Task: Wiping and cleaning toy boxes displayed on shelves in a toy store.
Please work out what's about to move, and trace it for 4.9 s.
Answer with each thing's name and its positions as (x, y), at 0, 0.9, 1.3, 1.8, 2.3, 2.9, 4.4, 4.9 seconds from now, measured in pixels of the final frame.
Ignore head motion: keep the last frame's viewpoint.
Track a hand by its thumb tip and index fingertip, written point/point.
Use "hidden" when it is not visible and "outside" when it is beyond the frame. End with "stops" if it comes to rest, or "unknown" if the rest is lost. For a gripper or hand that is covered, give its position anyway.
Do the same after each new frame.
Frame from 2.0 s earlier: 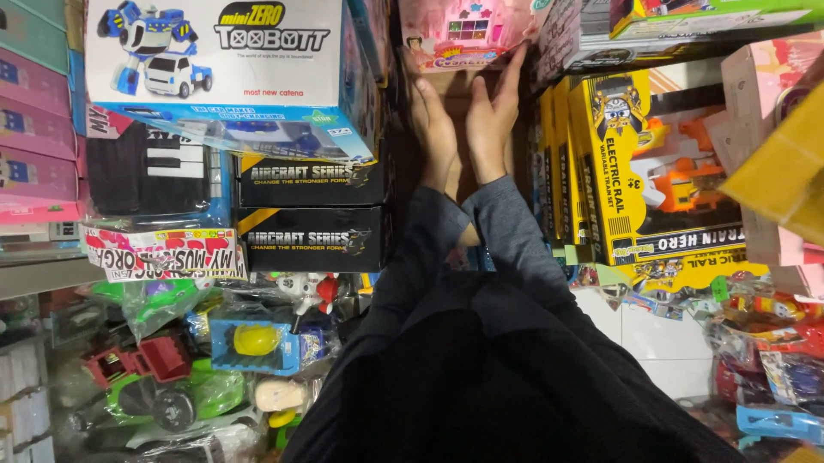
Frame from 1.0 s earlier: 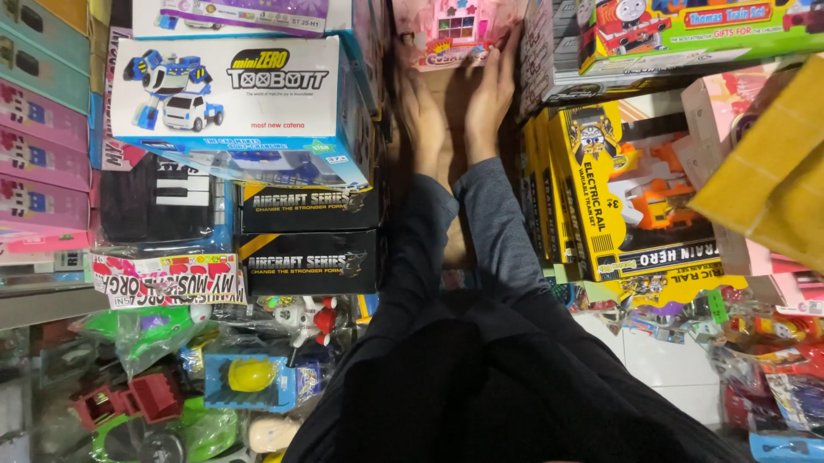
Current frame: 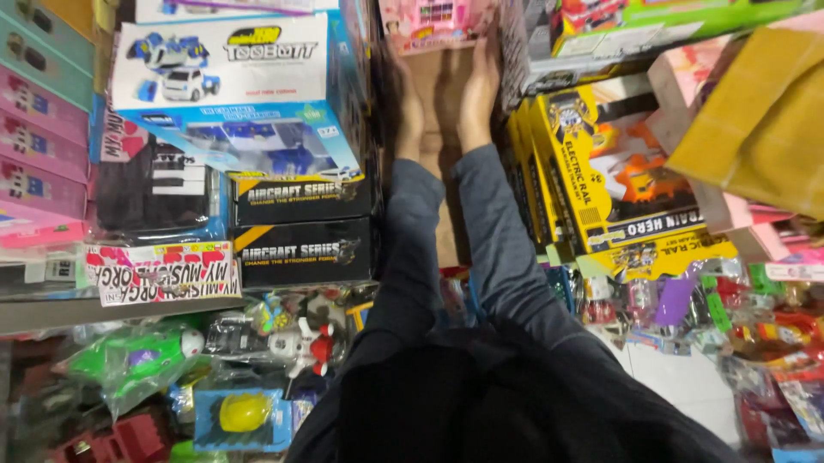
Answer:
pink toy cosmetics box: (715, 103) (715, 103) (715, 103) (636, 137) (702, 142) (625, 189) (517, 225) (524, 212)
yellow checked cloth: (760, 122) hidden hidden (783, 231) outside outside (622, 378) (566, 370)
left hand: (399, 51)/(391, 22) (444, 119)/(467, 89) unknown
right hand: (485, 38)/(488, 22) (595, 144)/(598, 142) (779, 197)/(779, 197) outside outside (784, 383)/(821, 356) (559, 296)/(555, 266) (504, 335)/(494, 281)

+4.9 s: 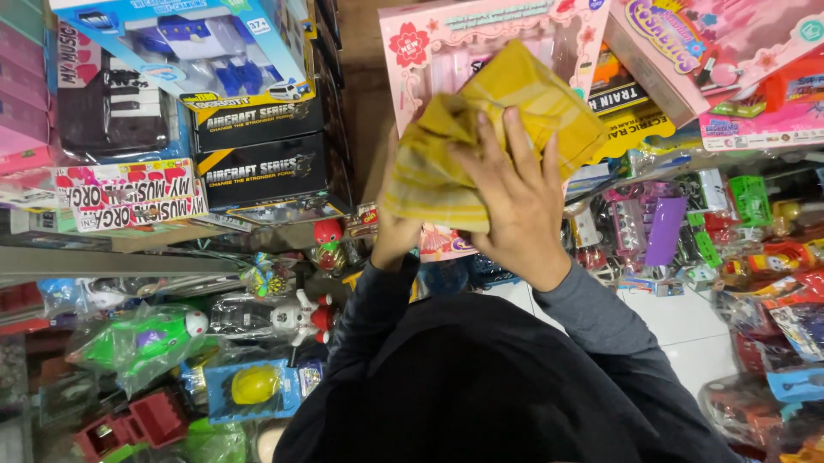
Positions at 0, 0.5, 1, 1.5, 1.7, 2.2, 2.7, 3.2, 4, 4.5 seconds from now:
pink toy cosmetics box: (492, 118) (493, 111) (505, 122) (495, 117) (497, 118) (508, 117) (525, 99) (498, 85) (499, 100) (492, 104)
yellow checked cloth: (489, 135) (486, 124) (487, 114) (492, 128) (492, 110) (485, 134) (474, 81) (441, 107) (460, 56) (456, 73)
left hand: (439, 190)/(403, 136) (425, 183)/(408, 138) (444, 198)/(431, 162) (442, 192)/(403, 132) (446, 194)/(418, 133) (445, 197)/(427, 152) (446, 188)/(438, 153) (424, 157)/(407, 111) (428, 183)/(411, 126) (421, 190)/(402, 136)
right hand: (475, 214)/(454, 152) (448, 189)/(452, 126) (454, 180)/(478, 87) (468, 187)/(504, 99) (463, 179)/(521, 72) (448, 189)/(465, 122) (434, 141)/(450, 65) (405, 162)/(398, 110) (414, 117)/(420, 35) (399, 131)/(433, 53)

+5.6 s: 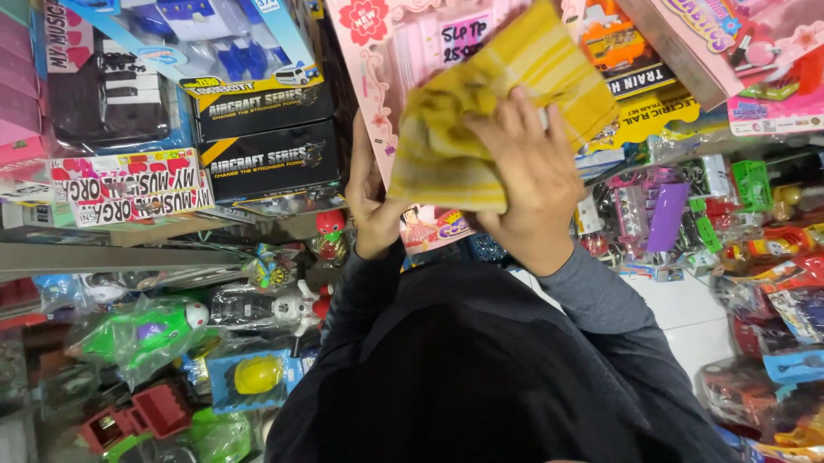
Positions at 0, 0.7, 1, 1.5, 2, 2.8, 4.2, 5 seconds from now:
pink toy cosmetics box: (461, 96) (462, 113) (484, 117) (499, 120) (475, 105) (481, 110) (512, 165) (519, 185)
yellow checked cloth: (502, 113) (504, 149) (505, 164) (531, 123) (499, 193) (507, 177) (584, 114) (560, 207)
left hand: (418, 184)/(363, 113) (420, 193)/(365, 125) (429, 192)/(361, 127) (437, 194)/(388, 129) (417, 178)/(371, 118) (417, 180)/(379, 122) (440, 221)/(421, 162) (439, 239)/(421, 177)
right hand: (478, 169)/(478, 116) (473, 199)/(485, 153) (466, 207)/(482, 171) (498, 179)/(510, 129) (501, 238)/(460, 205) (503, 226)/(484, 185) (532, 166)/(540, 114) (556, 246)/(524, 225)

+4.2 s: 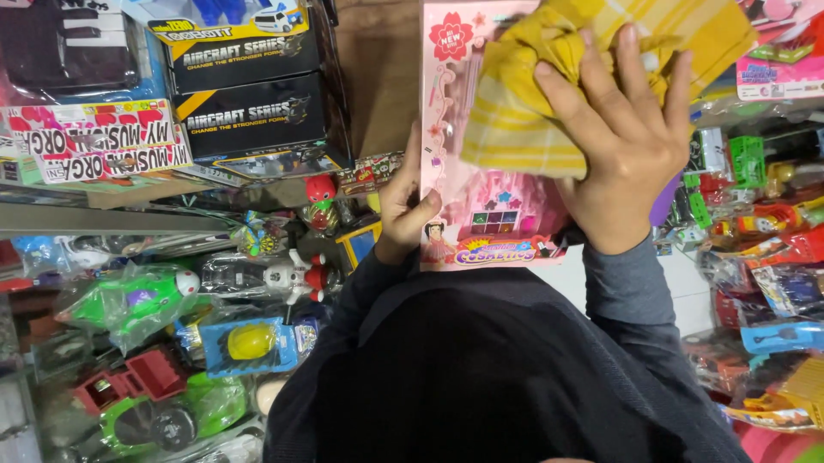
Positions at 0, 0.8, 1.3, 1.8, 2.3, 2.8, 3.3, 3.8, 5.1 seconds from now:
pink toy cosmetics box: (512, 135) (518, 156) (514, 161) (506, 160) (512, 149) (504, 132) (497, 95) (499, 82) (494, 89)
yellow checked cloth: (592, 75) (561, 180) (607, 127) (561, 161) (630, 109) (603, 132) (606, 39) outside (588, 22)
left hand: (435, 193)/(417, 129) (433, 212)/(416, 146) (433, 214)/(417, 151) (429, 212)/(410, 149) (428, 202)/(411, 140) (420, 185)/(401, 120) (419, 154)/(396, 89) (422, 136)/(400, 77) (414, 155)/(393, 88)
right hand: (533, 134)/(544, 72) (553, 221)/(522, 198) (576, 183)/(598, 137) (551, 222)/(539, 179) (598, 159)/(632, 115) (591, 159)/(610, 131) (545, 119)/(582, 52) (587, 41)/(613, 0) (536, 89)/(555, 33)

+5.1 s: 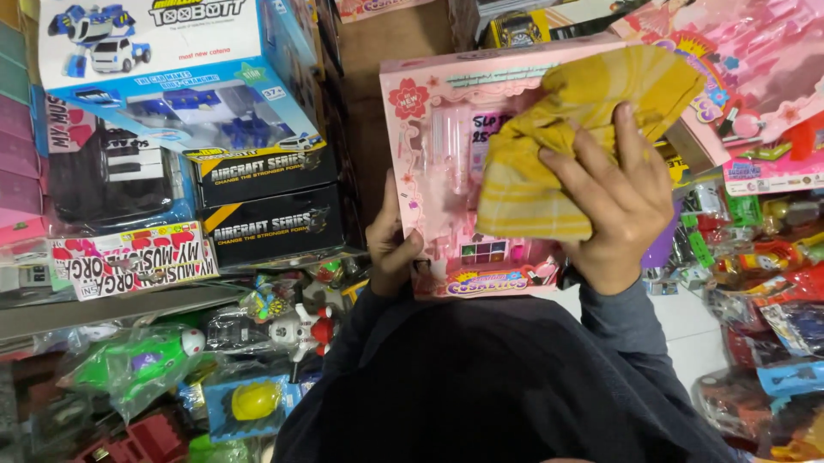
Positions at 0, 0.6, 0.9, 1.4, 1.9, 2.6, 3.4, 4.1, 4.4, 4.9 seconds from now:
pink toy cosmetics box: (492, 174) (474, 184) (464, 185) (479, 201) (488, 218) (507, 223) (527, 240) (509, 236) (477, 207) (488, 187)
yellow checked cloth: (579, 139) (548, 189) (542, 221) (533, 248) (566, 218) (561, 227) (567, 178) (584, 184) (544, 259) (543, 261)
left hand: (417, 237)/(394, 173) (405, 253)/(372, 193) (405, 256)/(368, 198) (413, 269)/(383, 207) (420, 272)/(394, 216) (430, 267)/(408, 212) (453, 286)/(441, 224) (435, 281)/(411, 222) (418, 264)/(391, 202) (426, 251)/(396, 190)
right hand: (534, 192)/(550, 149) (519, 240)/(530, 204) (502, 284)/(518, 239) (514, 284)/(495, 267) (526, 270)/(535, 232) (504, 276)/(519, 241) (512, 263)/(513, 205) (542, 249)/(556, 208) (560, 291)/(520, 273) (521, 302)/(513, 278)

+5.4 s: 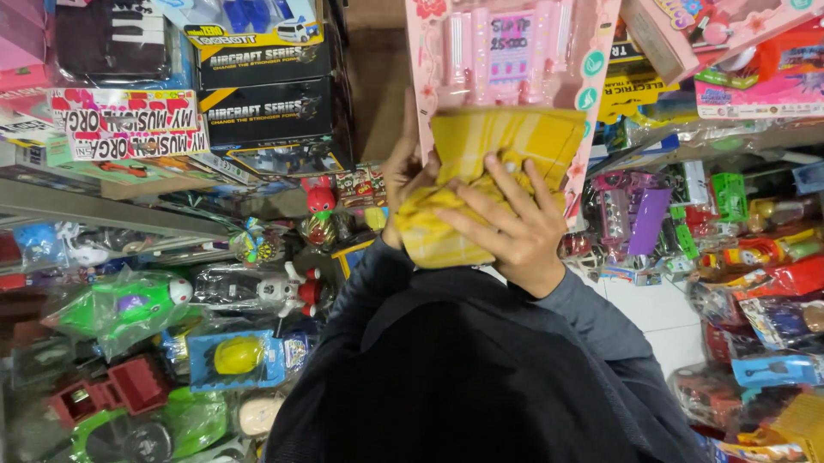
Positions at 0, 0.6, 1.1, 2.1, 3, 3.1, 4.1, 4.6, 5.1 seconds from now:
pink toy cosmetics box: (507, 96) (493, 103) (495, 103) (480, 134) (511, 166) (512, 180) (512, 193) (490, 161) (483, 127)
yellow checked cloth: (489, 184) (490, 176) (534, 174) (588, 175) (579, 89) (619, 84) (590, 85) (639, 79) (608, 130)
left hand: (440, 156)/(412, 104) (429, 162)/(399, 100) (432, 163)/(409, 107) (403, 182)/(373, 130) (434, 213)/(425, 165) (434, 215)/(426, 168) (438, 216)/(433, 164) (413, 196)/(395, 145) (406, 170)/(378, 127)
right hand: (471, 218)/(441, 202) (465, 222)/(442, 216) (505, 227)/(484, 212) (538, 222)/(544, 205) (653, 110)/(619, 71) (668, 92)/(625, 71) (643, 104)/(570, 75) (670, 92)/(638, 60) (587, 172)/(592, 124)

